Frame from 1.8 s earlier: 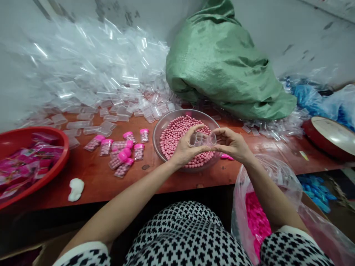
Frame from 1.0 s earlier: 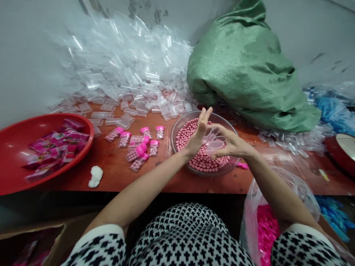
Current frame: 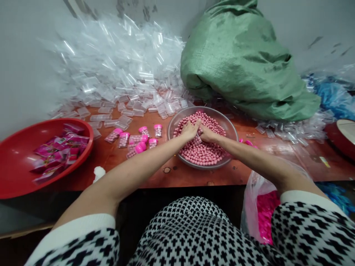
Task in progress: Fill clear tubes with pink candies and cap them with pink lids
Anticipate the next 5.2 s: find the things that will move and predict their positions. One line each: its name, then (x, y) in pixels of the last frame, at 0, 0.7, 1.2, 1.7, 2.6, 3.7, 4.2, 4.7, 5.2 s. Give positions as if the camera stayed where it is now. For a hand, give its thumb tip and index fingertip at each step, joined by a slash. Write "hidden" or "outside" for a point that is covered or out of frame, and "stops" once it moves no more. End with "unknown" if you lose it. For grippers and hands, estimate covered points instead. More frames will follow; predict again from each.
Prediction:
bunch of clear tubes: (198, 135) (199, 133) (199, 132) (207, 131) hidden hidden hidden hidden hidden
clear candy tube: hidden hidden hidden hidden (214, 137) (215, 138) (210, 141) (206, 139) (209, 140)
pink flip lid: hidden hidden hidden hidden (243, 144) (241, 147) (243, 142) (226, 135) (216, 135)
left hand: (200, 120)/(192, 124) (203, 144)/(197, 144) (198, 140)/(197, 144) (209, 129)/(206, 130) (212, 133)/(209, 131) (207, 129)/(211, 134) (215, 144)/(215, 138) stops
right hand: (195, 137)/(194, 134) (195, 125)/(200, 117) (193, 126)/(199, 119) (204, 137)/(205, 134) (249, 133)/(247, 130) (241, 154)/(242, 152) (245, 140)/(239, 136) (227, 136)/(220, 130) (217, 138)/(211, 133)

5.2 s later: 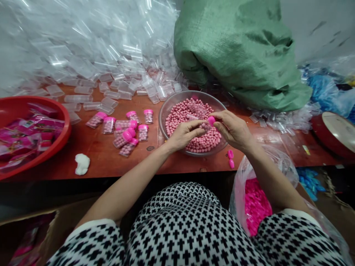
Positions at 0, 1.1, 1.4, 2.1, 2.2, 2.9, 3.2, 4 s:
clear candy tube: (204, 126) (199, 133) (199, 125) (200, 132) (200, 130) (111, 124) (113, 126) (113, 126)
pink flip lid: (211, 120) (204, 130) (205, 122) (206, 127) (205, 126) (119, 119) (121, 126) (121, 126)
clear candy tube: hidden hidden hidden hidden hidden (194, 120) (196, 118) (196, 127)
left hand: (207, 131)/(211, 125) (203, 133)/(206, 134) (202, 125)/(206, 123) (202, 130)/(207, 127) (202, 128)/(206, 127) (128, 118)/(123, 111) (170, 113)/(174, 105) (187, 115)/(188, 109)
right hand: (213, 125)/(206, 119) (204, 134)/(200, 128) (210, 129)/(206, 116) (206, 123)/(200, 129) (204, 121)/(199, 127) (193, 119)/(195, 118) (192, 116)/(193, 117) (197, 130)/(201, 131)

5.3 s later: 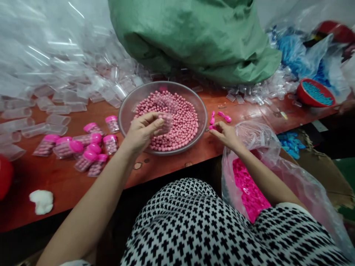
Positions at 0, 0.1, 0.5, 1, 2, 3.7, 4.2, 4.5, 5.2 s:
clear candy tube: (164, 123) (169, 126) (166, 122) (170, 123) (173, 130) (102, 117) (116, 124) (114, 131) (114, 131)
pink flip lid: (212, 127) (210, 120) (177, 119) (181, 113) (175, 126) (100, 103) (109, 122) (104, 129) (104, 129)
clear candy tube: hidden hidden hidden hidden hidden hidden (173, 104) (160, 104) (163, 120)
left hand: (167, 120)/(166, 116) (173, 121)/(174, 118) (171, 113)/(171, 112) (169, 120)/(172, 118) (169, 131)/(174, 131) (88, 107)/(94, 101) (112, 115)/(112, 108) (160, 115)/(161, 104) (165, 118)/(164, 114)
right hand: (209, 130)/(211, 129) (206, 121)/(210, 120) (177, 119)/(174, 119) (179, 119)/(179, 110) (171, 131)/(174, 132) (196, 95)/(193, 99) (177, 107)/(175, 102) (163, 111)/(167, 102) (218, 113)/(217, 114)

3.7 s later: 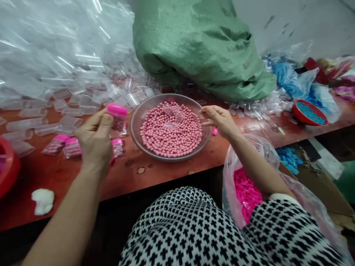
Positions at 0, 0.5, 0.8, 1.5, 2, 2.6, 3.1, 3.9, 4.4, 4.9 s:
clear candy tube: (117, 122) (127, 129) (124, 135) stops
pink flip lid: (117, 110) (121, 127) (115, 133) stops
clear candy tube: hidden (181, 115) (175, 114) (172, 128) (170, 130) (170, 129) (177, 130) (178, 132) (178, 138) (178, 131)
pink flip lid: (215, 131) (215, 131) (215, 131) (215, 131) (212, 137) (213, 135) (184, 129) (180, 129) (180, 134) (180, 125)
left hand: (112, 113)/(116, 109) (128, 121)/(128, 115) (170, 123)/(171, 114) (176, 126)/(173, 123) (175, 126)/(172, 124) (176, 127)/(173, 124) (174, 128)/(178, 125) (176, 134)/(181, 130) (176, 137)/(180, 135) (173, 132)/(177, 125)
right hand: (205, 108)/(201, 112) (183, 117)/(182, 112) (173, 120)/(176, 112) (221, 124)/(219, 125) (209, 131)/(215, 133) (213, 136)/(214, 135) (181, 133)/(173, 120) (175, 135)/(178, 131) (174, 139)/(178, 136) (188, 128)/(188, 124)

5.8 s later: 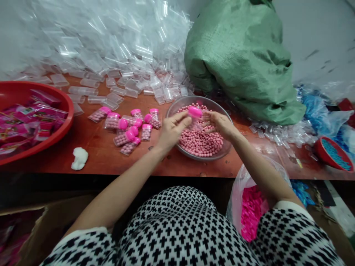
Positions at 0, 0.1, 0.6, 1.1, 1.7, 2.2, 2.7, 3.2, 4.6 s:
clear candy tube: (194, 120) (168, 111) (139, 115) stops
pink flip lid: (195, 112) (170, 101) (130, 113) stops
clear candy tube: hidden (204, 114) (206, 118) (208, 130) (203, 132) stops
pink flip lid: (246, 143) (246, 143) (246, 143) (246, 143) (246, 143) (244, 142) (240, 143) (246, 142) (211, 126)
left hand: (192, 118)/(194, 114) (168, 108)/(168, 103) (186, 114)/(188, 106) (213, 133)/(212, 131) (208, 134)/(205, 130) (214, 129)/(206, 126) (214, 129)/(206, 126) (215, 132)/(209, 129) (209, 129)/(210, 127)
right hand: (209, 113)/(202, 117) (206, 114)/(205, 110) (207, 116)/(208, 115) (213, 136)/(211, 129) (208, 137)/(208, 136) (247, 145)/(247, 142) (244, 144)/(240, 138) (239, 137)/(243, 137) (213, 133)/(211, 123)

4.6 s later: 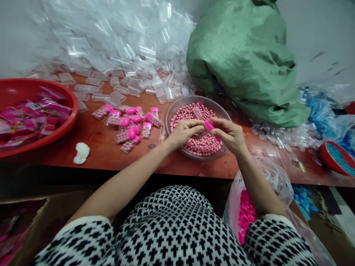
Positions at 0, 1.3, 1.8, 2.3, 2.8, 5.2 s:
clear candy tube: (203, 129) (152, 111) (142, 115) (142, 115) hidden hidden
pink flip lid: (209, 126) (153, 102) (136, 119) stops
clear candy tube: hidden (198, 115) (199, 116) (203, 127) (202, 130) (198, 126)
left hand: (207, 128)/(208, 126) (151, 105)/(152, 103) (197, 121)/(198, 111) (205, 130)/(205, 126) (203, 132)/(201, 128) (205, 121)/(200, 119)
right hand: (211, 132)/(209, 122) (196, 116)/(198, 106) (199, 120)/(201, 118) (203, 134)/(207, 129) (203, 138)/(205, 138) unknown

